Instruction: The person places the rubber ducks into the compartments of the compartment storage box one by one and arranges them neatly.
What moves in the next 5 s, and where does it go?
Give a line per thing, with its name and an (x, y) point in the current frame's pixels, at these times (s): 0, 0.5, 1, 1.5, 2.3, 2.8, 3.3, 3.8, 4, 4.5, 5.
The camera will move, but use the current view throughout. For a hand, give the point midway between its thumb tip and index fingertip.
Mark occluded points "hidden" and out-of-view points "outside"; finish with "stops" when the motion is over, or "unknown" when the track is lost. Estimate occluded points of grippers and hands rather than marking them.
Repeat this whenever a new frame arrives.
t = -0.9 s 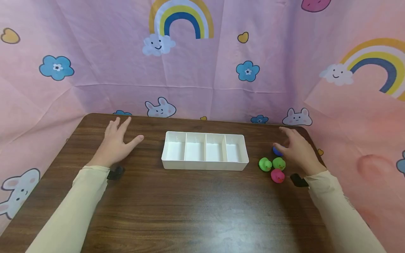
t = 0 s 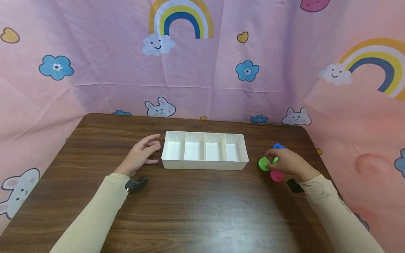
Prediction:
green rubber duck: (264, 164) (265, 164) (264, 162) (257, 150) (225, 138) (198, 136) (179, 142) (175, 148) stops
right hand: (259, 163) (258, 164) (257, 163) (253, 152) (221, 141) (194, 139) (174, 143) (169, 148) (169, 149) (168, 149) (171, 141)

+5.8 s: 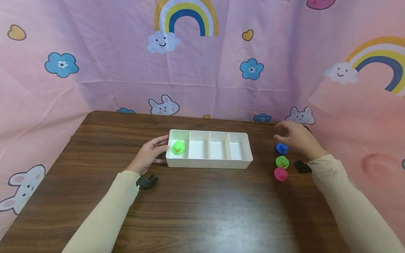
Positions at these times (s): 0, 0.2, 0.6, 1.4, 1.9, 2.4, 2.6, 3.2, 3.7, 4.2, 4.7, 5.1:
blue rubber duck: (282, 148) (282, 148) (281, 148) (281, 148) (282, 148) (282, 149) (282, 148) (280, 144) (273, 140) (259, 134) (241, 131) (221, 131)
right hand: (267, 133) (277, 140) (278, 146) (275, 148) (276, 149) (276, 149) (276, 149) (274, 145) (268, 142) (255, 137) (238, 133) (217, 133)

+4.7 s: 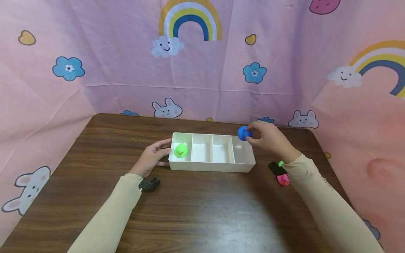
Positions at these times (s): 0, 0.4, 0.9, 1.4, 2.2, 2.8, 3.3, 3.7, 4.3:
blue rubber duck: (244, 134) (224, 133) (204, 141) (201, 147) (200, 150) stops
right hand: (240, 136) (220, 135) (200, 143) (195, 148) (194, 150) (194, 150) (217, 138) (260, 139) (280, 165)

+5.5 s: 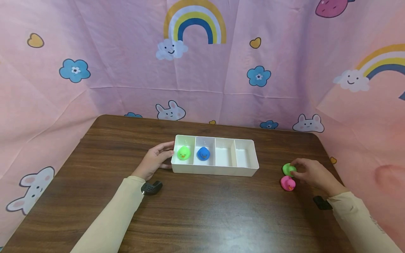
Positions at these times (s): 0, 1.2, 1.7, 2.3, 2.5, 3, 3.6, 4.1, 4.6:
green rubber duck: (289, 169) (274, 147) (249, 141) (226, 148) (224, 151) (223, 154) stops
right hand: (283, 172) (270, 149) (245, 144) (221, 150) (219, 153) (217, 155) (217, 155) (215, 154) (219, 146)

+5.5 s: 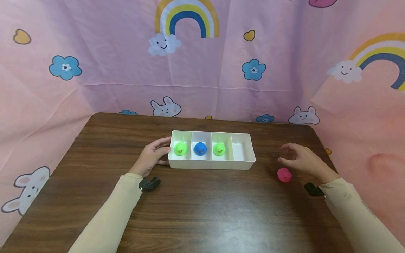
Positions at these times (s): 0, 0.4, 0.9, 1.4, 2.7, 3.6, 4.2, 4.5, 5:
pink rubber duck: (285, 175) (284, 174) (283, 173) (284, 172) (277, 155) (253, 139) (240, 146) (239, 148) (239, 149)
right hand: (272, 155) (278, 170) (278, 175) (278, 175) (273, 157) (248, 142) (235, 148) stops

